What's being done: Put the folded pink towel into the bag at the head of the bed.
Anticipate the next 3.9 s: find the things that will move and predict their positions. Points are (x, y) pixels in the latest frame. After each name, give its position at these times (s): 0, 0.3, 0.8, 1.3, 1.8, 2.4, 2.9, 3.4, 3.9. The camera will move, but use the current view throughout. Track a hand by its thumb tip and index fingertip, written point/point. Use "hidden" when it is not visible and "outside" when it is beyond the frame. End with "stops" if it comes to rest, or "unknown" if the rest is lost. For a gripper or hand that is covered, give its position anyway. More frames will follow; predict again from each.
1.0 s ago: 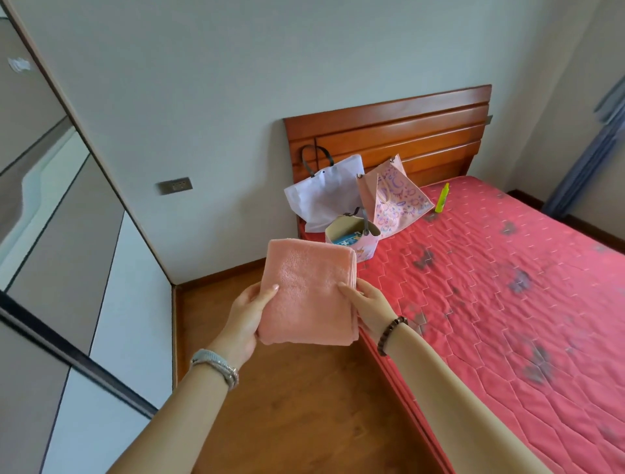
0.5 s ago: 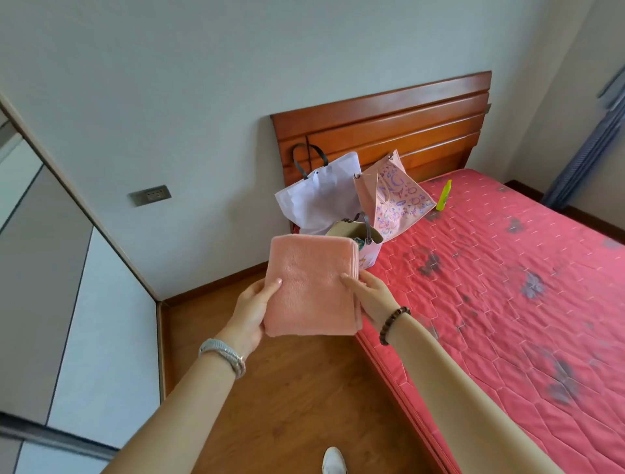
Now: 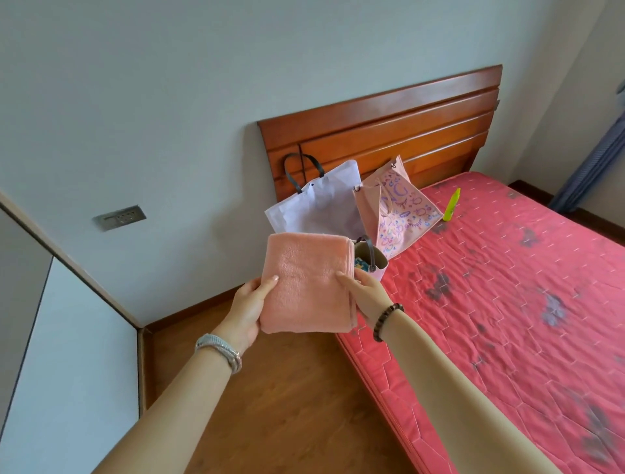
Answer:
folded pink towel: (308, 283) (312, 263) (310, 232) (313, 238) (327, 251) (338, 262) (345, 259) (351, 265) (350, 268)
left hand: (277, 276)/(276, 277) (286, 254)/(285, 257) (290, 221)/(293, 225) (298, 227)/(300, 231) (314, 240)/(315, 246) (327, 252)/(328, 259) (333, 253)/(337, 254) (336, 261)/(341, 258) (340, 268)/(350, 261)
right hand: (335, 272)/(333, 276) (337, 252)/(334, 257) (331, 228)/(328, 232) (331, 236)/(328, 241) (342, 251)/(339, 254) (345, 264)/(357, 269) (348, 268)/(362, 265) (353, 278)/(363, 274) (345, 272)/(357, 272)

